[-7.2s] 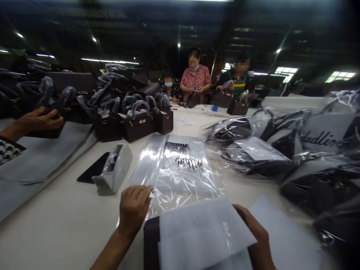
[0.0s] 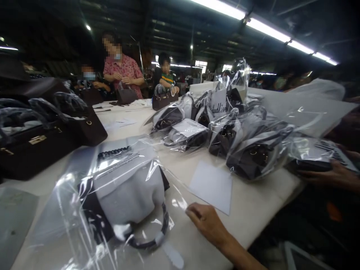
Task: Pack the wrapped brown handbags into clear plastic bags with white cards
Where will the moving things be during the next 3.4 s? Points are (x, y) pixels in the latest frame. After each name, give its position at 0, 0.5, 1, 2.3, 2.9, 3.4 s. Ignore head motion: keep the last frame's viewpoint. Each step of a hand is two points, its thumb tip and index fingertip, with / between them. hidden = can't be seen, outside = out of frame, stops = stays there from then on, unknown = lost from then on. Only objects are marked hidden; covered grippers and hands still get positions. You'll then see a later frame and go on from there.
stack of white cards: (211, 185) (197, 215) (206, 216) (209, 202) (208, 200) (208, 198)
right hand: (188, 208)/(187, 209) (207, 237)/(206, 205) (223, 250)/(214, 223) (234, 230)/(226, 225) (231, 228)/(226, 214) (223, 227)/(219, 212)

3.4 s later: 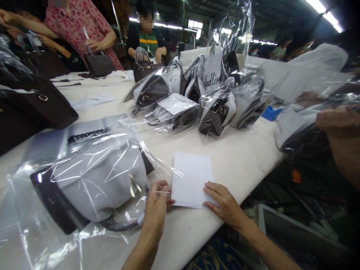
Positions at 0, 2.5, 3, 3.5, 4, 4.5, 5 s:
clear plastic bag: (90, 195) (99, 200) (102, 200) (93, 199) stops
single white card: hidden (157, 225) (127, 199) (97, 174) stops
left hand: (167, 185)/(165, 184) outside (99, 259)/(108, 254) unknown
right hand: (207, 203)/(204, 190) (178, 220)/(180, 209) unknown

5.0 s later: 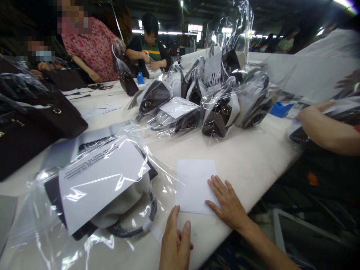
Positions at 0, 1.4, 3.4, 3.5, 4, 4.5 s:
brown handbag in white wrap: (105, 197) (109, 198) (98, 165) (91, 161) (35, 181) hidden
clear plastic bag: (100, 204) (109, 209) (93, 175) (84, 172) (33, 162) hidden
left hand: (186, 219)/(176, 208) (121, 245)/(139, 216) (94, 202)/(95, 194) (70, 188)/(73, 179) unknown
right hand: (208, 201)/(209, 182) (244, 233)/(244, 244) (114, 181)/(109, 189) (86, 195)/(102, 193) unknown

